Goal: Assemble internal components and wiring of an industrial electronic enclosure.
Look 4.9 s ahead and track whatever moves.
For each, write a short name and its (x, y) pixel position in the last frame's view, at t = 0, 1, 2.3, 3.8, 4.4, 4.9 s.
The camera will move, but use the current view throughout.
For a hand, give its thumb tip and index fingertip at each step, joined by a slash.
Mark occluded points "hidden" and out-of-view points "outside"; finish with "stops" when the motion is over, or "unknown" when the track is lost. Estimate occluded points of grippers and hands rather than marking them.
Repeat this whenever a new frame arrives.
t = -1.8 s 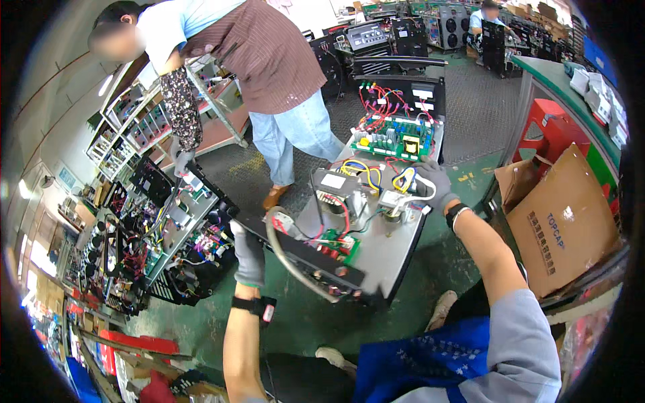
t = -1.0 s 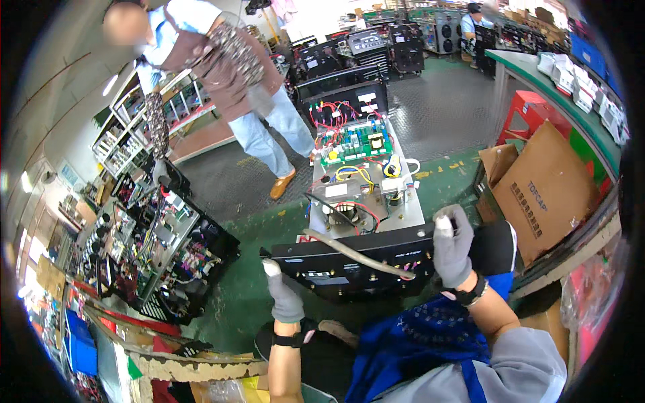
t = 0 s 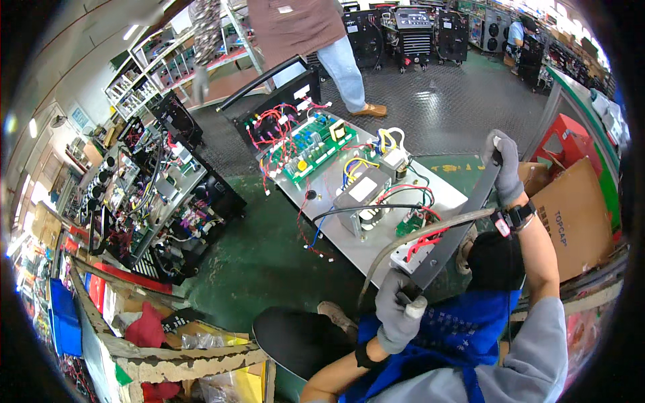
open welding machine chassis: (358, 186) (381, 191) (361, 178) (344, 176) (344, 180) (347, 184)
black sleeved cable: (368, 207) (418, 205) (344, 142) (441, 160) stops
left hand: (426, 294)/(409, 291) (377, 229)/(368, 212) (336, 151)/(336, 145) (242, 151)/(239, 153) (244, 150)/(239, 153) (247, 153)/(237, 159)
right hand: (500, 140)/(494, 157) (511, 106)/(507, 118) (352, 146)/(348, 143) (340, 178)/(344, 175) (342, 177)/(342, 176) (348, 178)/(346, 178)

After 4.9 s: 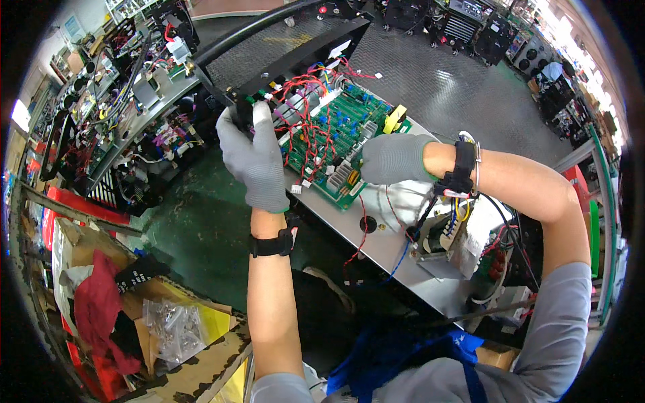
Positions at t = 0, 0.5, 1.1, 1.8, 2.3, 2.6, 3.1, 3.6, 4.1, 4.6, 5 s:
open welding machine chassis: (398, 205) (398, 206) (398, 203) (398, 202) (397, 204) (397, 204) (399, 203) (398, 202) (404, 205) (410, 192) (410, 192)
black sleeved cable: (499, 214) (498, 208) (498, 205) (515, 225) (500, 211) (500, 211) (499, 210) (494, 209) (492, 211) (468, 167) (468, 167)
thin red wire with white connector: (392, 209) (392, 209) (392, 209) (392, 209) (392, 209) (392, 209) (392, 209) (392, 209) (392, 209) (390, 187) (406, 177)
left hand: (259, 105)/(240, 107) (260, 105)/(239, 110) (260, 107)/(242, 109) (260, 106)/(242, 110) (260, 106)/(245, 109) (260, 106)/(243, 110) (261, 106)/(245, 109) (259, 106)/(242, 109) (268, 99)/(235, 102) (392, 220)/(398, 214) (399, 189)/(394, 189)
right hand: (381, 175)/(379, 174) (381, 183)/(385, 176) (366, 164)/(371, 177) (386, 178)/(390, 171) (380, 178)/(383, 175) (380, 179)/(383, 176) (383, 179)/(384, 175) (369, 181)/(374, 174) (376, 187)/(385, 177) (431, 152)/(433, 142) (433, 158)/(411, 156)

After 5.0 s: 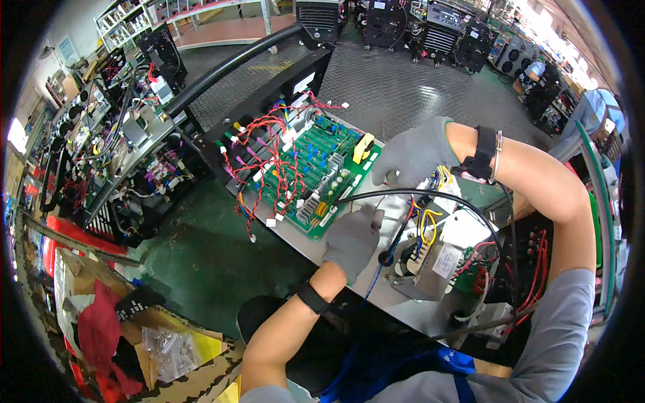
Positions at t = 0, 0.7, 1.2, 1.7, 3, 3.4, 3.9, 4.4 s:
short red wire with white connector: (391, 185) (380, 170) (380, 170) (380, 170) (380, 170) (379, 143) (384, 143) (389, 143)
thin red wire with white connector: (379, 205) (391, 218) hidden hidden (377, 164) (365, 142) (366, 99) (350, 136)
left hand: (374, 216)/(369, 216) (381, 230)/(375, 227) (391, 228)/(383, 224) (383, 223)/(384, 217) (377, 181)/(370, 179) (369, 126)/(363, 128) (373, 95)/(369, 103) (363, 131)/(352, 129)
right hand: (402, 184)/(382, 183) (495, 165)/(477, 146) (503, 384)/(561, 324) (462, 319)/(479, 295) (385, 169)/(377, 166) (367, 156)/(362, 159) (378, 178)/(378, 166) (395, 256)/(392, 235)

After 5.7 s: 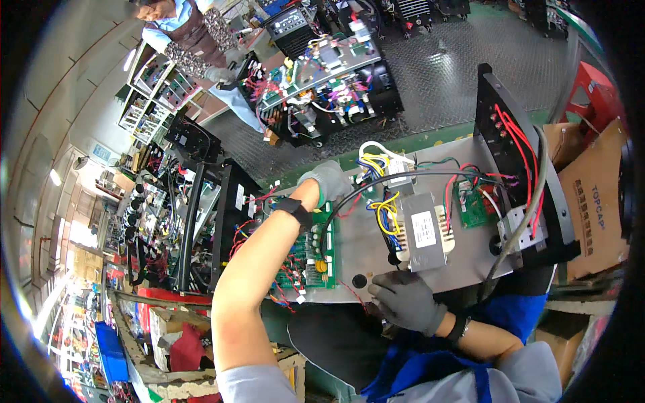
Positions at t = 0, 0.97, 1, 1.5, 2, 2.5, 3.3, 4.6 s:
blue wire with white connector: hidden (397, 274) (395, 276) (355, 288) (335, 256) (351, 262) (347, 255) (350, 252)
left hand: (348, 186)/(337, 183) (400, 283)/(384, 281) (399, 287)/(384, 282) (367, 280)/(353, 284) (331, 259)/(323, 262) (337, 231)/(337, 225) (331, 227)/(331, 217) (318, 222)/(316, 209)
right hand: (382, 304)/(375, 289) (400, 311)/(399, 296) (399, 311)/(398, 295) (372, 287)/(367, 250) (345, 256)/(341, 248) (341, 237)/(343, 226) (345, 230)/(345, 229) (366, 305)/(360, 284)

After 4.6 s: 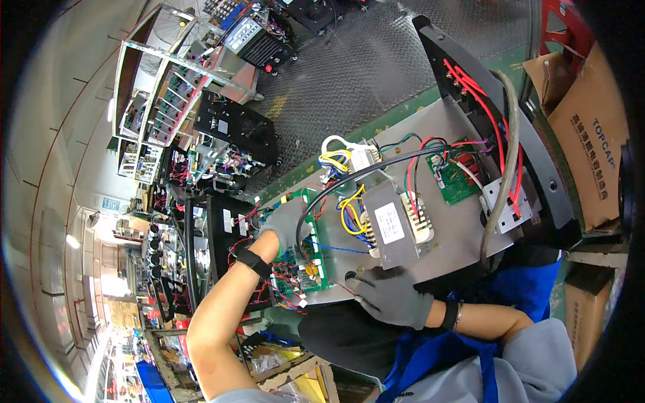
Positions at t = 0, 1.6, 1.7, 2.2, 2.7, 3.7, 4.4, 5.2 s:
thin red wire with white connector: hidden hidden hidden hidden (299, 193) (312, 187) (314, 187) (318, 200)
left hand: (305, 226)/(302, 213) (305, 222)/(308, 219) (294, 225)/(300, 217) (311, 236)/(313, 227) (302, 192)/(303, 188) (311, 176)/(306, 175) (321, 177)/(316, 181) (323, 183)/(313, 188)
right hand: (364, 299)/(352, 280) (386, 306)/(378, 292) (388, 313)/(379, 299) (403, 316)/(394, 302) (492, 317)/(498, 296) (573, 273)/(584, 238) (569, 261)/(582, 232) unknown

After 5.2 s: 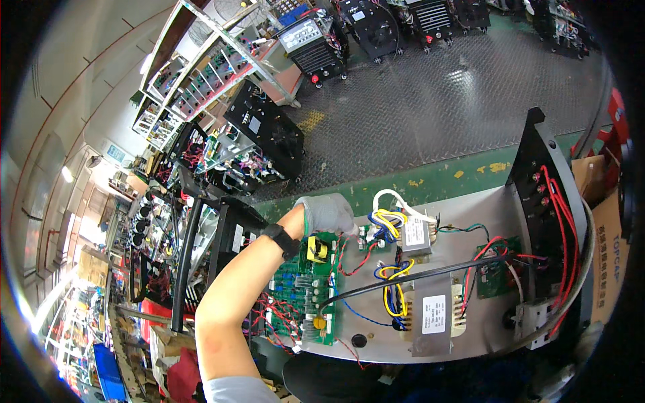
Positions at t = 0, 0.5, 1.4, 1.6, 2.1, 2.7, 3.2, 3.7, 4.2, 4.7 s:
thin red wire with white connector: (343, 247) (344, 243) (336, 274) (336, 274) (336, 274) hidden hidden hidden hidden hidden
long twisted red wire: (354, 354) (354, 354) (354, 354) (358, 343) (366, 379) (334, 314) (346, 274) (353, 249) (353, 255) (352, 274)
left hand: (356, 232)/(341, 233) (358, 231)/(348, 227) (299, 301)/(291, 284) (295, 332)/(293, 313) (315, 242)/(320, 230) (368, 266)/(363, 258) (362, 269)/(373, 249) (346, 210)/(345, 202) (356, 230)/(360, 221) (366, 264)/(364, 259)

